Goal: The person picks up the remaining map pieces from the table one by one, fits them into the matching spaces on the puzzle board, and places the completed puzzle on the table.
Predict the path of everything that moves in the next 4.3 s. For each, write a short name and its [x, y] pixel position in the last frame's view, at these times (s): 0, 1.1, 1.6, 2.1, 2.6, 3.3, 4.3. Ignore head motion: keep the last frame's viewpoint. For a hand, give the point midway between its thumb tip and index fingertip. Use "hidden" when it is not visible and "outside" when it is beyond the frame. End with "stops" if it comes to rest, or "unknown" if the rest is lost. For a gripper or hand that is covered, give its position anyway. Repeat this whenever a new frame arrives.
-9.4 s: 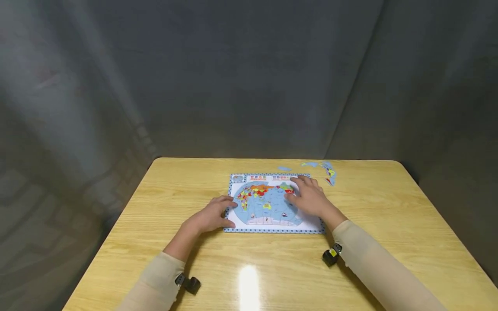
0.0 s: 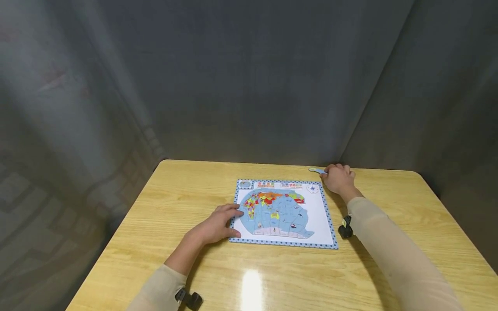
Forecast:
long blue and green map piece: [317, 171] [307, 182] [302, 188] [302, 191] stops
right hand: [329, 174] [317, 184] [313, 191] [311, 196] [310, 200] [311, 203] [335, 182]

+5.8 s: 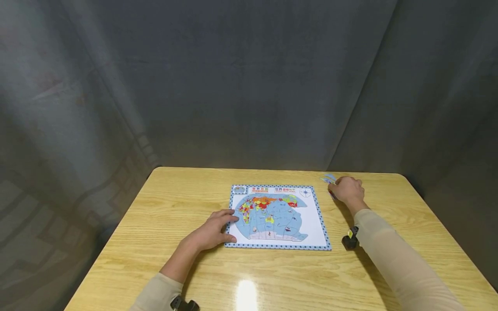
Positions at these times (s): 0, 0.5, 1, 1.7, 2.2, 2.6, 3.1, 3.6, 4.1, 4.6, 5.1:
blue and yellow map piece: [329, 181] [329, 181] [326, 181] [318, 189] [309, 198] [302, 204] [303, 210] [303, 212] [303, 212] [303, 213] [306, 216]
right hand: [339, 186] [338, 187] [337, 187] [330, 195] [322, 204] [316, 209] [314, 215] [312, 216] [311, 218] [312, 217] [315, 214]

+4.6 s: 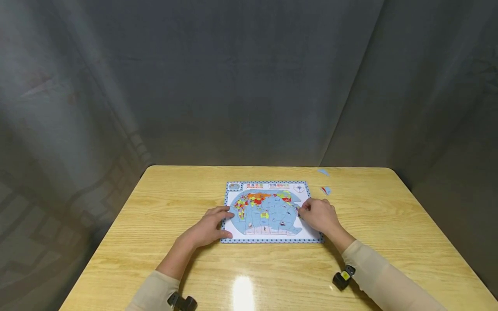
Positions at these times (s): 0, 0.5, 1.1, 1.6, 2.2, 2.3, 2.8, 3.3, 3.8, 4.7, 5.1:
blue map piece with red strip: [326, 190] [326, 190] [324, 189] [327, 189] [327, 189] [326, 188] [325, 189] [324, 187] [317, 193] [306, 215] [305, 219]
right hand: [306, 212] [309, 209] [328, 193] [333, 190] [330, 189] [329, 189] [330, 189] [329, 186] [321, 192] [309, 216] [307, 222]

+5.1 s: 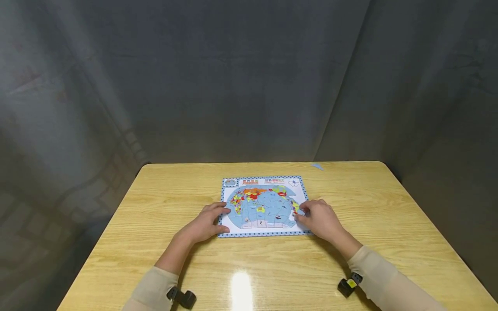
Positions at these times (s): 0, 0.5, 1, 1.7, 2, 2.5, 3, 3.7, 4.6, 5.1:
right hand: [302, 215] [302, 220] [300, 216] [299, 214] [299, 217] [299, 219] [297, 218] [298, 203] [319, 168] [324, 166]

